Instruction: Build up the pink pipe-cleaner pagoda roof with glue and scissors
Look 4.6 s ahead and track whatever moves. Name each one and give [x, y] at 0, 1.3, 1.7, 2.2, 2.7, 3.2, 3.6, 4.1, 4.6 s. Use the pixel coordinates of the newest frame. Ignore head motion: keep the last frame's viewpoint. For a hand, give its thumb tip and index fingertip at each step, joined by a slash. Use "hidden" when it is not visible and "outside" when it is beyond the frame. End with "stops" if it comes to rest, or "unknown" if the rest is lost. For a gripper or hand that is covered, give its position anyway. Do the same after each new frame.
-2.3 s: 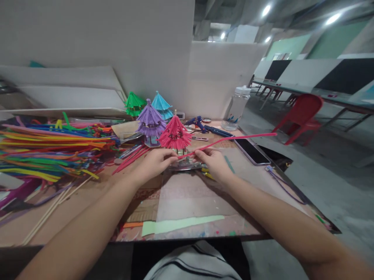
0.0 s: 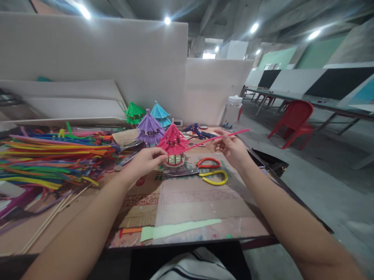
pink pipe cleaner: [209, 141] [215, 143] [215, 143] [215, 144] [222, 147] [203, 205] [204, 208] [204, 208] [193, 175]
left hand: [168, 156]/[166, 160] [171, 161]/[169, 166] [171, 161]/[169, 165] [169, 159]/[168, 162] [165, 154]/[165, 158] [173, 159]/[177, 160] [179, 160]/[181, 155] [179, 157]/[178, 159] [171, 116]/[171, 118]
right hand: [223, 134]/[215, 132] [214, 145]/[210, 146] [215, 146]/[212, 148] [218, 143]/[216, 146] [214, 150]/[213, 149] [184, 169]/[184, 171] [181, 175]/[185, 180] [182, 172]/[185, 178] [179, 130]/[186, 139]

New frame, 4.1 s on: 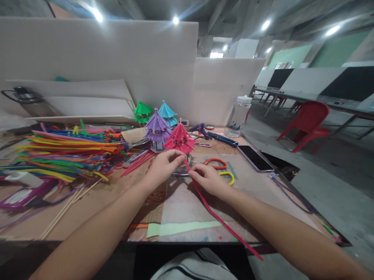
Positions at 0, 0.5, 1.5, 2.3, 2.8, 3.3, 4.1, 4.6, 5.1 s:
pink pipe cleaner: [210, 210] [199, 172] [198, 175] [195, 173] [194, 174] [193, 175] [212, 169] [200, 167] [200, 167]
pink pipe-cleaner pagoda: [179, 141] [179, 141] [181, 142] [181, 141] [180, 141] [180, 142] [179, 142] [173, 142] [172, 139]
left hand: [186, 157]/[185, 160] [180, 117]/[180, 118] [185, 122]/[186, 123] [186, 122]/[187, 124] [186, 123]/[187, 124] [186, 123]/[187, 124] [181, 121]/[181, 125] [177, 121]/[178, 125] [176, 119]/[176, 123]
right hand: [189, 173]/[192, 179] [187, 131]/[193, 140] [188, 144]/[191, 150] [187, 143]/[190, 149] [187, 145]/[188, 150] [187, 144]/[189, 150] [201, 137]/[204, 144] [205, 133]/[208, 127] [198, 133]/[200, 130]

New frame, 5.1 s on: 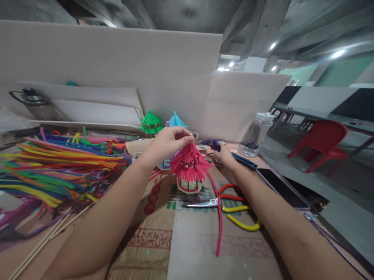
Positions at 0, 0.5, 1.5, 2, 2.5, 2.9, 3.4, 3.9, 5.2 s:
blue hot glue gun: [213, 145] [236, 134] [225, 159] stops
right hand: [211, 149]/[212, 146] [223, 140]/[221, 134] [218, 167]/[213, 156] [216, 170]/[218, 161] [215, 169]/[216, 160] [215, 171]/[215, 161] [215, 170]/[215, 160] stops

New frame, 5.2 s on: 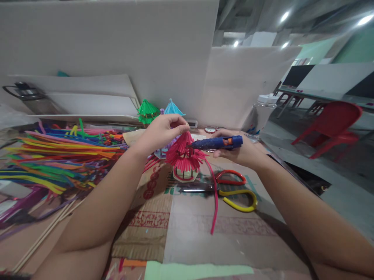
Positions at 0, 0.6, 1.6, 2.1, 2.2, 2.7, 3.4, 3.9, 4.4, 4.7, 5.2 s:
pink pipe-cleaner pagoda: [185, 156] [185, 155] [186, 155] [185, 155] [185, 155] [185, 156] [185, 155] [185, 154] [185, 155] [185, 155] [207, 170]
blue hot glue gun: [218, 143] [219, 142] [219, 139] [220, 138] [220, 138] [220, 137] [221, 138] [218, 143] [216, 144] [228, 135] [220, 137]
purple pipe-cleaner pagoda: [162, 151] [162, 151] [162, 151] [162, 151] [162, 151] [162, 151] [162, 151] [162, 151] [162, 151] [162, 151] [165, 136]
left hand: [189, 127]/[186, 131] [189, 126]/[185, 131] [189, 127]/[186, 131] [189, 126]/[186, 132] [189, 127]/[186, 132] [189, 127]/[187, 132] [187, 126]/[185, 130] [186, 125]/[184, 129] [187, 126]/[185, 130] [187, 126]/[185, 130] [166, 118]/[163, 115]
right hand: [209, 155]/[212, 143] [212, 154]/[212, 146] [210, 151]/[214, 139] [210, 150]/[215, 139] [210, 149]/[216, 139] [210, 148]/[217, 138] [214, 149]/[216, 141] [210, 153]/[213, 142] [207, 155]/[212, 146] [222, 145]/[218, 140] [214, 142]/[215, 141]

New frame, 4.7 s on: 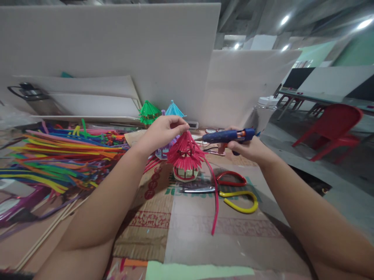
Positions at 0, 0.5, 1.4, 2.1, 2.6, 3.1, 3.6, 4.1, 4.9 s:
pink pipe-cleaner pagoda: [186, 156] [209, 171] stops
blue hot glue gun: [230, 136] [221, 138] [220, 143] [218, 144] [218, 144] [218, 144] [218, 145] [217, 145] [239, 125]
purple pipe-cleaner pagoda: [164, 150] [166, 137] [239, 106] [237, 120] [238, 120] [240, 122] [240, 121] [240, 121] [236, 120]
left hand: [189, 127]/[187, 131] [168, 119]/[165, 116] [243, 83]/[239, 84] [240, 104]/[237, 104] [243, 104]/[241, 103] [243, 106]/[241, 106] [244, 105]/[242, 103] [249, 104]/[242, 100] [182, 113]/[182, 116]
right hand: [223, 146]/[219, 141] [215, 143]/[216, 142] [217, 145]/[218, 143] [214, 147]/[216, 146] [214, 148]/[216, 145] [214, 149]/[216, 146] [213, 149]/[215, 146] [213, 149]/[215, 147] [238, 129]/[228, 135]

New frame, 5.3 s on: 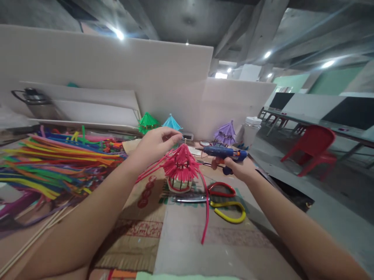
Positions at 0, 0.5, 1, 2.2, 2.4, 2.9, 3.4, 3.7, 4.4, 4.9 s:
blue hot glue gun: [224, 153] [218, 159] [213, 163] [207, 169] [207, 170] [206, 170] [205, 170] [207, 171] [214, 161] [210, 165]
left hand: [182, 136]/[182, 139] [186, 142]/[187, 143] [186, 142]/[185, 145] [183, 141]/[181, 143] [183, 141]/[180, 144] [183, 140]/[180, 143] [182, 139]/[180, 143] [183, 139]/[179, 143] [180, 138]/[178, 141] [183, 140]/[182, 142]
right hand: [226, 159]/[218, 164] [212, 166]/[213, 169] [204, 173]/[210, 165] [201, 181]/[205, 174] [201, 181]/[204, 173] [201, 182]/[204, 173] [199, 180]/[202, 175] [199, 180]/[204, 176] [205, 169]/[207, 166] [200, 172]/[209, 170]

